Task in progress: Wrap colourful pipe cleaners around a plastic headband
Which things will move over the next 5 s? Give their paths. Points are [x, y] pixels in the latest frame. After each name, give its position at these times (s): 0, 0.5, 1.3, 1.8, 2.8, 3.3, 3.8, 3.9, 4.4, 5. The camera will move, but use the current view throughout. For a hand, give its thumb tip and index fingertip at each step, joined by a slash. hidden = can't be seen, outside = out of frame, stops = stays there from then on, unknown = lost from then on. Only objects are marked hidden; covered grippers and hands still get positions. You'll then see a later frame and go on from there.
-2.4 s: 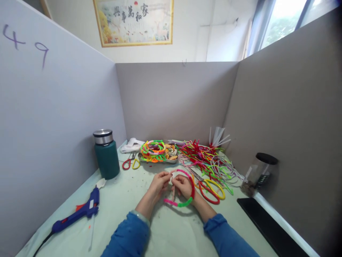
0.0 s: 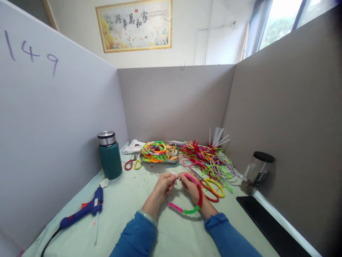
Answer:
pink, red and green wrapped headband: [199, 205] [195, 206] [195, 199] [198, 197] [202, 203] [204, 205] [204, 204] [203, 204] [201, 206] [200, 207]
pale pink pipe cleaner: [172, 173] [173, 176] [178, 174] [176, 180] [183, 192] [182, 193] [183, 193] [183, 193] [176, 185] [174, 176]
left hand: [177, 176]/[176, 181] [177, 175]/[173, 177] [176, 173]/[176, 174] [177, 175]/[177, 175] [179, 178]/[179, 178] [180, 179]/[180, 183] [182, 182]/[180, 183] [182, 181]/[179, 182] [179, 178]/[180, 182] [181, 177]/[179, 184]
right hand: [181, 175]/[181, 182] [181, 175]/[180, 180] [180, 177]/[179, 173] [179, 178]/[178, 178] [180, 175]/[180, 179] unknown

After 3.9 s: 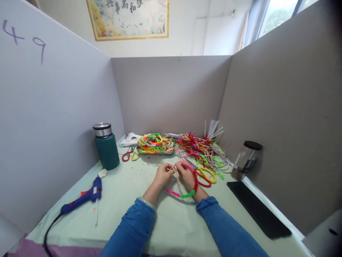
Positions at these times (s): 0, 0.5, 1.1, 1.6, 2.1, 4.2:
pale pink pipe cleaner: [178, 180] [172, 173] [170, 165] [168, 164] [169, 165] [174, 168]

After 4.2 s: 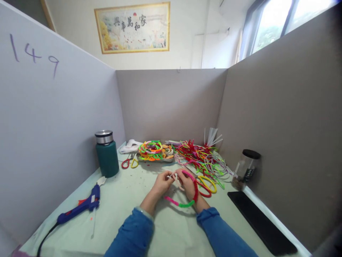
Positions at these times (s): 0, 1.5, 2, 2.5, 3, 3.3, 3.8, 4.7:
pale pink pipe cleaner: [173, 176] [168, 180] [169, 169] [172, 172] [175, 176] [174, 175] [171, 174] [168, 171]
left hand: [176, 178]/[175, 178] [172, 173]/[174, 178] [173, 173]/[170, 172] [172, 174]/[174, 174] [174, 174]/[173, 176] [175, 174]/[174, 178] stops

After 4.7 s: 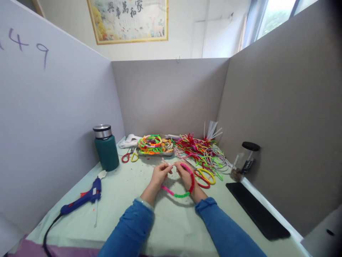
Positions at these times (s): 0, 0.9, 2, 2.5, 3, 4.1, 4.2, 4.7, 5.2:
pale pink pipe cleaner: [168, 164] [171, 165] [173, 169] [173, 169] [170, 169] [171, 166] stops

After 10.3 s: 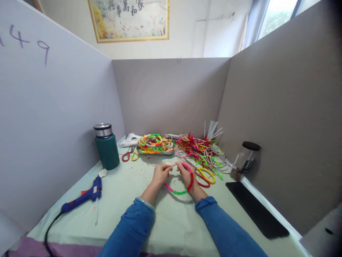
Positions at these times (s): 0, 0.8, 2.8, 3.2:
pink, red and green wrapped headband: [190, 187] [191, 187] [193, 189] [188, 194]
left hand: [172, 167]/[174, 170] [174, 170]/[173, 163] [170, 168]/[171, 169] [171, 169]/[171, 171]
right hand: [179, 163]/[179, 170] [180, 162]/[179, 169] [177, 165]/[175, 170] [170, 149]/[169, 144]

